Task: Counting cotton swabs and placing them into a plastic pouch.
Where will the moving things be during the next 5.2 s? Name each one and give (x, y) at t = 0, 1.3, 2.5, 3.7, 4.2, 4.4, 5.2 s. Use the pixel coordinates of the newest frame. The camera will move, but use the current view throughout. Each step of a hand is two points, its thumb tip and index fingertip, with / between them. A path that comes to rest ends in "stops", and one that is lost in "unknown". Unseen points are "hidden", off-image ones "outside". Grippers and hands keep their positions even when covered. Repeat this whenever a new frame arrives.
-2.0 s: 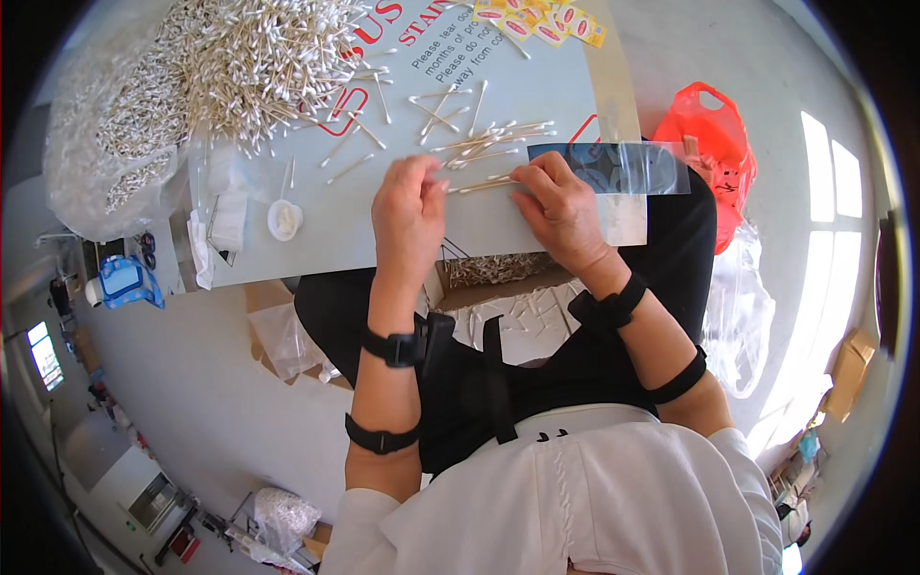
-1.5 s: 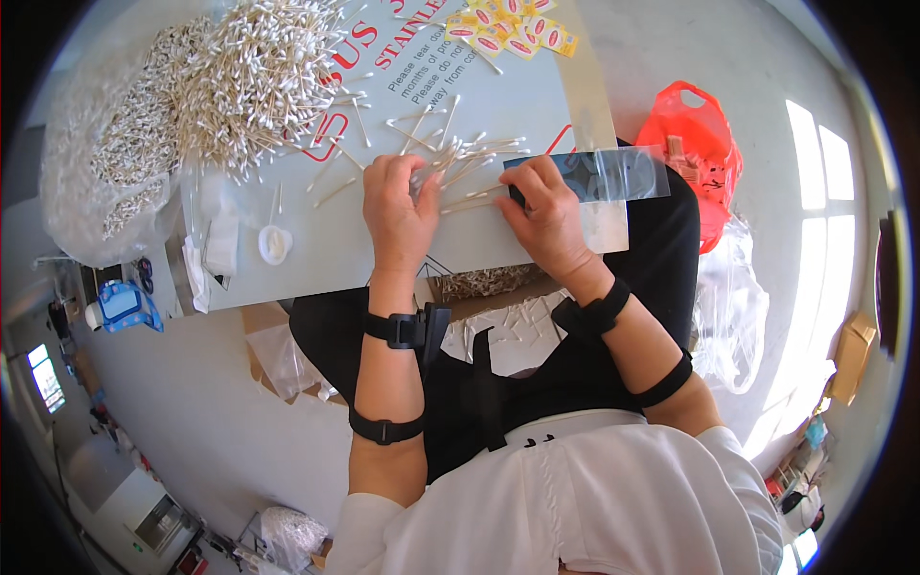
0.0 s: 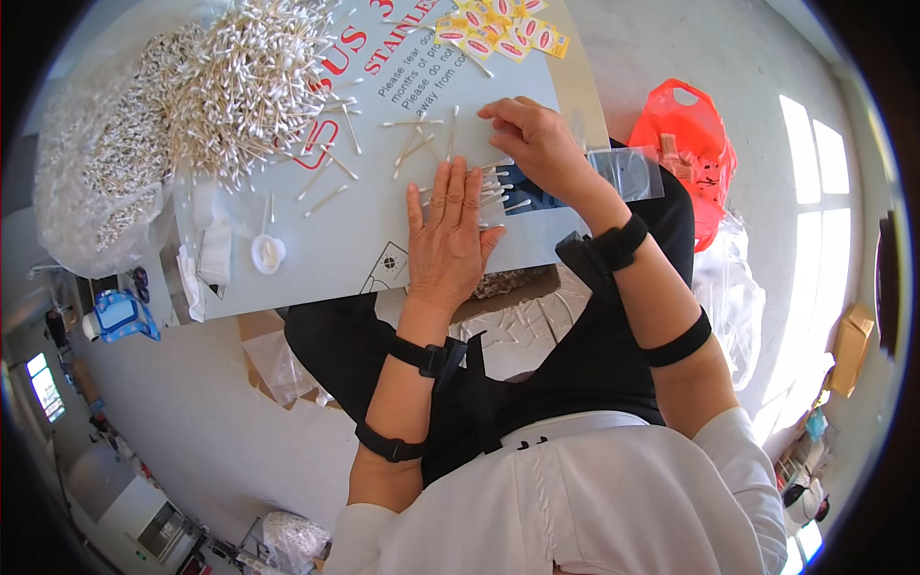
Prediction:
bunch of wooden cotton swabs: (471, 191) (466, 192) (487, 163) (478, 186) stops
left hand: (498, 229)/(475, 170) (406, 150)/(406, 144) (471, 144)/(444, 109) (499, 232)/(483, 175) (498, 228)/(478, 171) unknown
right hand: (499, 139)/(484, 118) (476, 220)/(464, 179) (506, 134)/(498, 111) (499, 176)/(510, 166) (495, 173)/(509, 163) (492, 178)/(505, 169) (495, 163)/(493, 158)

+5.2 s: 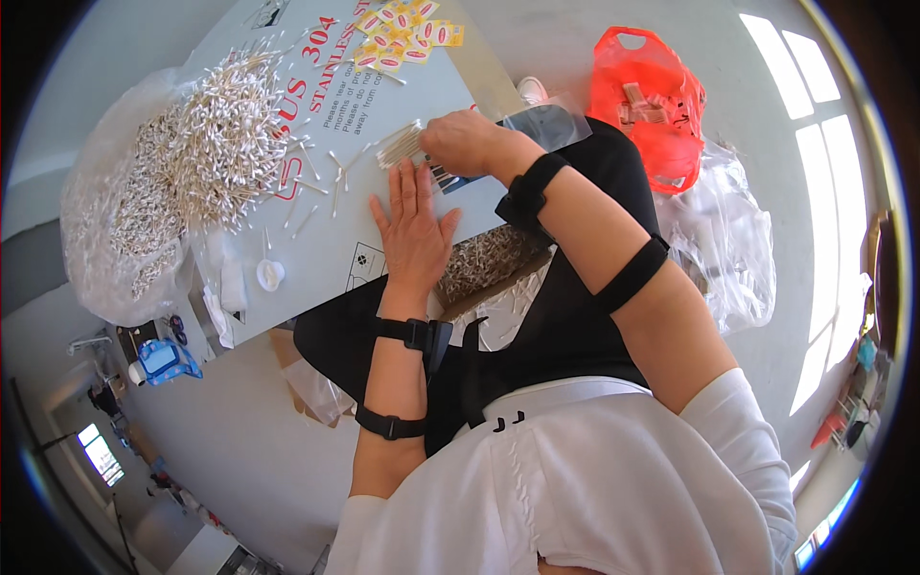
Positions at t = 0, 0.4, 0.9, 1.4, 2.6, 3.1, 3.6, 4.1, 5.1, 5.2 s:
left hand: (455, 209)/(421, 164) (456, 212)/(419, 167) (507, 195)/(508, 147) (516, 181)/(521, 137) (494, 152)/(499, 129) (501, 121)/(514, 111) (504, 123)/(513, 113) (499, 111)/(502, 109) (483, 174)/(499, 146) (482, 174)/(499, 146)
right hand: (438, 156)/(437, 153) (471, 212)/(471, 201) (540, 180)/(545, 182) (540, 176)/(546, 175) (546, 128)/(564, 107) (520, 165)/(538, 150) (527, 153)/(539, 149) stops

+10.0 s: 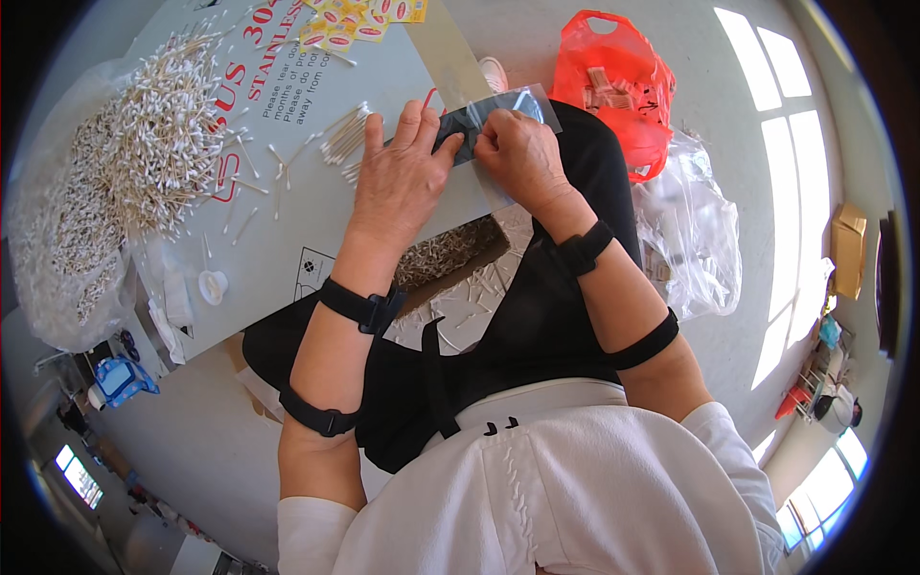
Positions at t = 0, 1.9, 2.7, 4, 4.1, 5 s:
bunch of wooden cotton swabs: (367, 171) hidden hidden hidden (385, 166) (384, 165)
left hand: (441, 158)/(451, 138) (432, 158)/(443, 136) (429, 160)/(439, 131) (414, 162)/(407, 123) (393, 178)/(383, 140) (424, 208)/(379, 157)

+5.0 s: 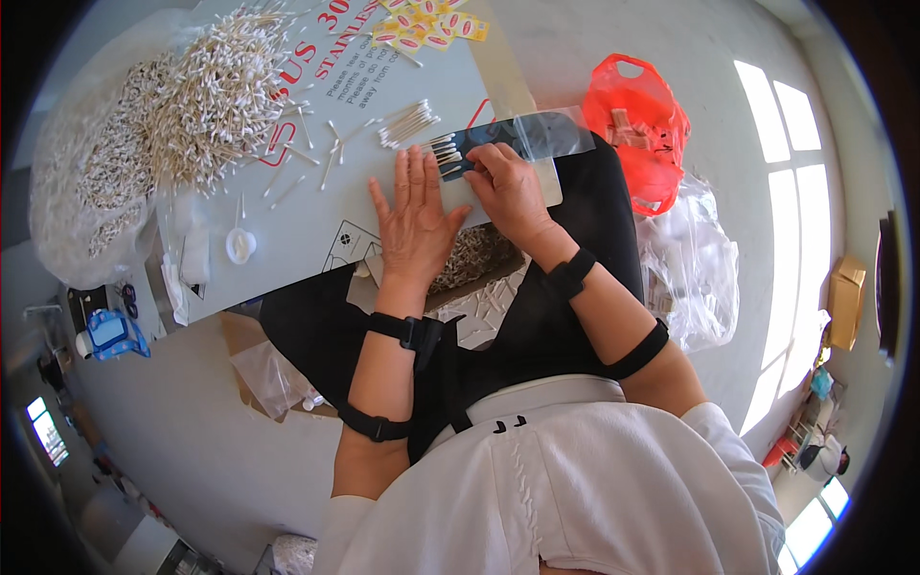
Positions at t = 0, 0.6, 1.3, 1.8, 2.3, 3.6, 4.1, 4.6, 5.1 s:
left hand: (460, 207)/(429, 152) (426, 182)/(426, 170) (462, 190)/(434, 136) (416, 178)/(406, 147) (430, 188)/(422, 155) (380, 172)/(370, 157) (420, 179)/(416, 163) (425, 177)/(422, 173) (433, 177)/(428, 146)
right hand: (473, 175)/(475, 160) (463, 161)/(463, 154) (467, 140)/(463, 111) (450, 127)/(442, 117) (468, 143)/(466, 134) (426, 231)/(430, 216) (464, 201)/(462, 197) (468, 184)/(467, 176) (481, 147)/(482, 129)

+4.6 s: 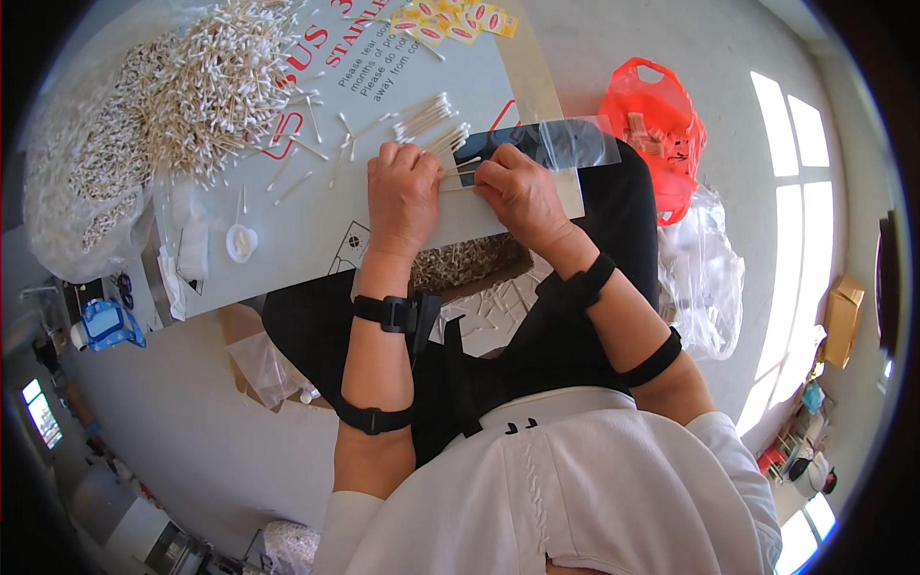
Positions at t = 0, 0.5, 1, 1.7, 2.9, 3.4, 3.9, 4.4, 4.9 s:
bunch of wooden cotton swabs: (447, 155) (454, 161) (468, 166) (462, 158) (464, 160) (453, 168) (462, 165) stops
left hand: (439, 177)/(437, 174) (446, 178)/(444, 145) (489, 210)/(467, 146) (451, 175)/(438, 141) (438, 137)/(436, 134) (404, 137)/(410, 130) (487, 194)/(457, 135) (429, 140)/(409, 110) (478, 202)/(454, 145)
right hand: (484, 187)/(484, 180) (501, 150)/(503, 131) (504, 129)/(487, 108) (506, 124)/(488, 106) (491, 134)/(491, 125) (462, 129)/(461, 131) (514, 134)/(501, 121) (497, 125)/(485, 105) (503, 172)/(501, 160)

